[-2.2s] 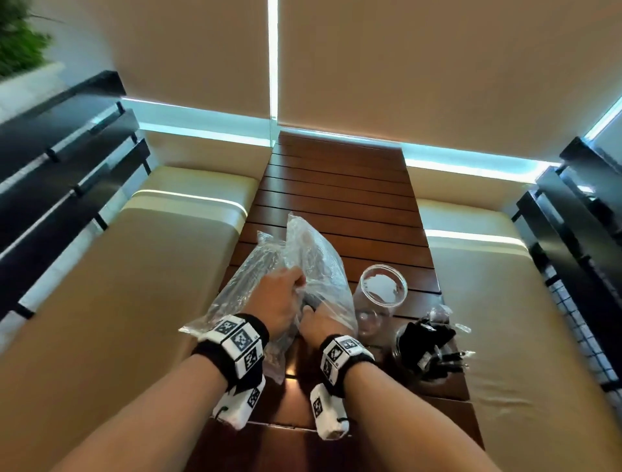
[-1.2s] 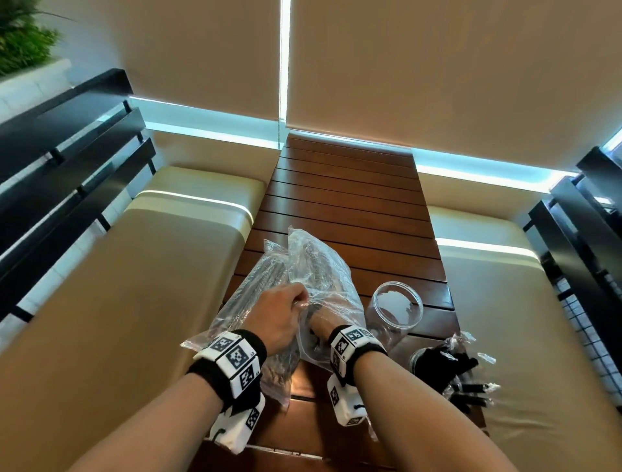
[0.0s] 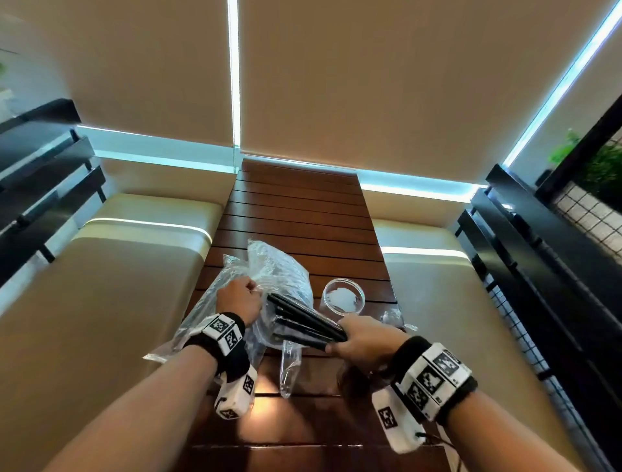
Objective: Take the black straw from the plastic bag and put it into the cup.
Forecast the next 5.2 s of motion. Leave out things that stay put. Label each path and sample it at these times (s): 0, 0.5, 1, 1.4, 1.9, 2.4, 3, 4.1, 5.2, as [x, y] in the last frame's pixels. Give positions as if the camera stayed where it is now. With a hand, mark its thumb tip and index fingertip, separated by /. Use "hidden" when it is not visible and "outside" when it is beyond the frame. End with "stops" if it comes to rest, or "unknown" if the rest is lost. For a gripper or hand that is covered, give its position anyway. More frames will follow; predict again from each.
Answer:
clear plastic bag: [278, 287] [315, 303] [315, 303] [315, 303] [315, 303] [315, 303] [315, 303] [315, 303] [287, 287]
bundle of black straws: [309, 322] [297, 262] [283, 247] [339, 258] [401, 290] [405, 324] [396, 337] hidden hidden
left hand: [260, 290]/[258, 296] [294, 289]/[296, 274] [305, 260]/[291, 275] [346, 275]/[348, 273] [356, 317]/[351, 290] [354, 383]/[372, 366] [360, 380]/[369, 365] [364, 389]/[376, 368] [267, 323]/[277, 313]
right hand: [326, 346]/[333, 345] [309, 308]/[317, 299] [347, 236]/[341, 221] [312, 249]/[332, 246] [431, 246]/[442, 264] [434, 282]/[446, 297] [399, 302]/[411, 310] [376, 333]/[377, 308] [282, 360]/[276, 338]

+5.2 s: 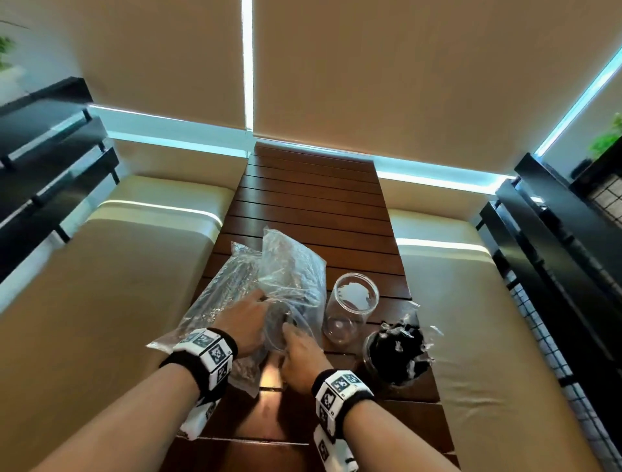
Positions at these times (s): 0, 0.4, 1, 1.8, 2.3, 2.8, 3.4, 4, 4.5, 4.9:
clear plastic bag: [291, 285] [275, 274] [276, 264] [287, 280] [280, 287] [320, 320] stops
bundle of black straws: hidden hidden hidden [291, 313] [302, 310] [292, 256] [355, 275] [413, 295] [397, 297] [388, 317]
left hand: [271, 318]/[282, 308] [261, 325]/[279, 310] [271, 321]/[279, 311] [274, 313]/[276, 306] [252, 299]/[254, 292] [338, 258]/[323, 256] [364, 280]/[373, 280] [446, 315]/[431, 310] [430, 308]/[408, 312] [419, 330]/[406, 319]
right hand: [286, 356]/[280, 332] [277, 329]/[279, 326] [269, 324]/[271, 321] [277, 322]/[282, 328] [326, 361]/[338, 357] [311, 306]/[312, 290] [367, 225]/[344, 212] [433, 273]/[430, 277] [381, 377]/[405, 310] [381, 362]/[403, 320]

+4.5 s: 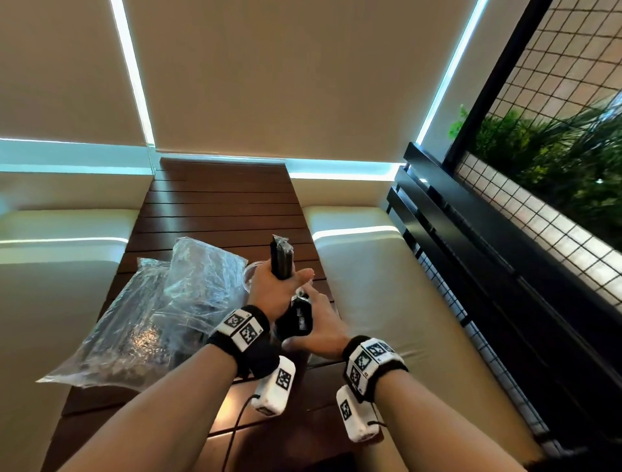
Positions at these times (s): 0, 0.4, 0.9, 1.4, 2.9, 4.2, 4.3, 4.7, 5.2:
clear plastic bag: [202, 290] [202, 290] [202, 290] [202, 290] [191, 290] [144, 277] [147, 278] [161, 277] [173, 279]
bundle of black straws: [282, 268] [285, 290] [283, 298] hidden hidden hidden hidden hidden hidden
left hand: [311, 271]/[293, 278] [311, 294]/[302, 288] [307, 305]/[297, 309] [309, 288]/[314, 261] [155, 329]/[163, 294] [149, 294]/[150, 302] [146, 291]/[148, 299] [157, 290]/[158, 298] [157, 292]/[158, 302]
right hand: [282, 341]/[303, 282] [284, 330]/[300, 290] [283, 337]/[299, 290] [281, 336]/[297, 301] [210, 355]/[211, 358] unknown

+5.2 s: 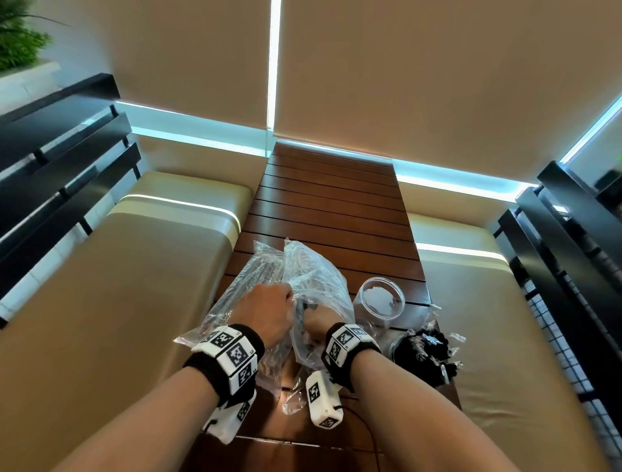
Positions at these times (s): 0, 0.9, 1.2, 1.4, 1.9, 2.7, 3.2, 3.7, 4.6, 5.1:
clear plastic bag: [316, 287] [309, 298] [329, 293] stops
bundle of black straws: hidden [355, 292] [327, 253] [302, 259] [282, 247] [382, 272] [467, 318] [472, 360] [458, 363] [446, 358]
left hand: [292, 293]/[291, 302] [283, 303]/[280, 294] [358, 290]/[354, 275] [333, 243]/[329, 260] [311, 226]/[305, 246] [389, 288]/[390, 286] [398, 353]/[391, 339] [408, 401]/[397, 394] [393, 377]/[422, 377] [388, 372]/[409, 373]
right hand: [304, 317]/[300, 324] [368, 334]/[371, 335] [334, 303]/[336, 282] [312, 316]/[317, 299] [315, 385]/[310, 351] [366, 254]/[382, 263] [509, 269]/[523, 285] [504, 306]/[525, 321] [478, 297]/[487, 311] [460, 297]/[469, 311]

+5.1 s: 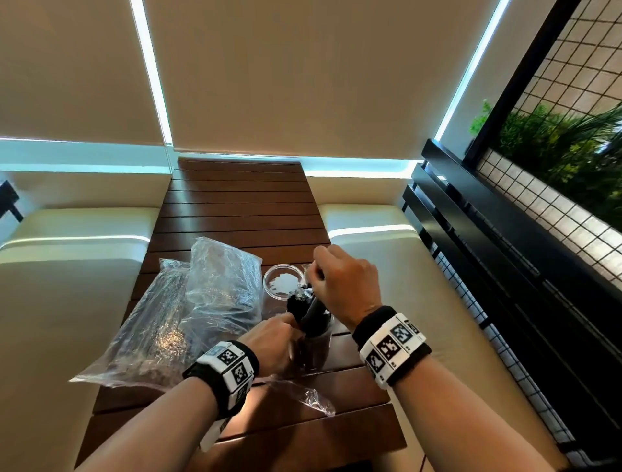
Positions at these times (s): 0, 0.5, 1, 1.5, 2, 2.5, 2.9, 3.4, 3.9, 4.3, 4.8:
clear plastic bag: [224, 292] [224, 292] [224, 292] [224, 292] [224, 292] [224, 292] [223, 287] [218, 291] [202, 292] [193, 263] [190, 271]
bundle of black straws: [313, 313] [299, 315] hidden hidden hidden hidden hidden hidden hidden hidden hidden
bundle of black straws: hidden hidden hidden hidden hidden hidden hidden hidden hidden [208, 289] [240, 258]
left hand: [286, 343]/[308, 340] [298, 327]/[293, 335] [294, 335]/[297, 333] [299, 341]/[300, 343] [298, 344]/[298, 339] [295, 342]/[295, 314] [192, 324]/[196, 310] [199, 311]/[208, 307] [185, 307]/[192, 303] [169, 282]/[177, 274] [194, 292]/[201, 288]
right hand: [317, 260]/[323, 270] [294, 278]/[298, 282] [287, 309]/[298, 313] [291, 301]/[298, 274] [298, 297]/[305, 279] [295, 300]/[301, 283] [237, 357]/[233, 356] [215, 328]/[221, 325] [216, 344]/[211, 340] [205, 299]/[218, 298] [241, 292]/[261, 292]

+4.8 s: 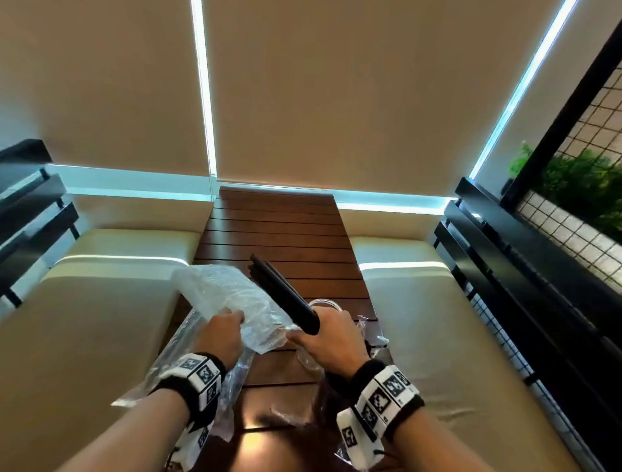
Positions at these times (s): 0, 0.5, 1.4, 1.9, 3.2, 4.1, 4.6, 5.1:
bundle of black straws: [286, 296] [272, 296] [322, 310] [315, 318] [298, 320] [334, 342] hidden hidden
left hand: [235, 325]/[242, 321] [297, 275]/[289, 290] [354, 307]/[337, 315] [338, 294]/[326, 306] [316, 292]/[306, 300] [353, 346]/[340, 342] [366, 409]/[340, 349] [357, 378]/[349, 348]
right hand: [285, 331]/[304, 333] [269, 344]/[274, 319] [325, 396]/[375, 339] [331, 371]/[360, 356] [323, 386]/[356, 355] [328, 384]/[362, 342] [322, 326]/[316, 315] [326, 351]/[330, 325]

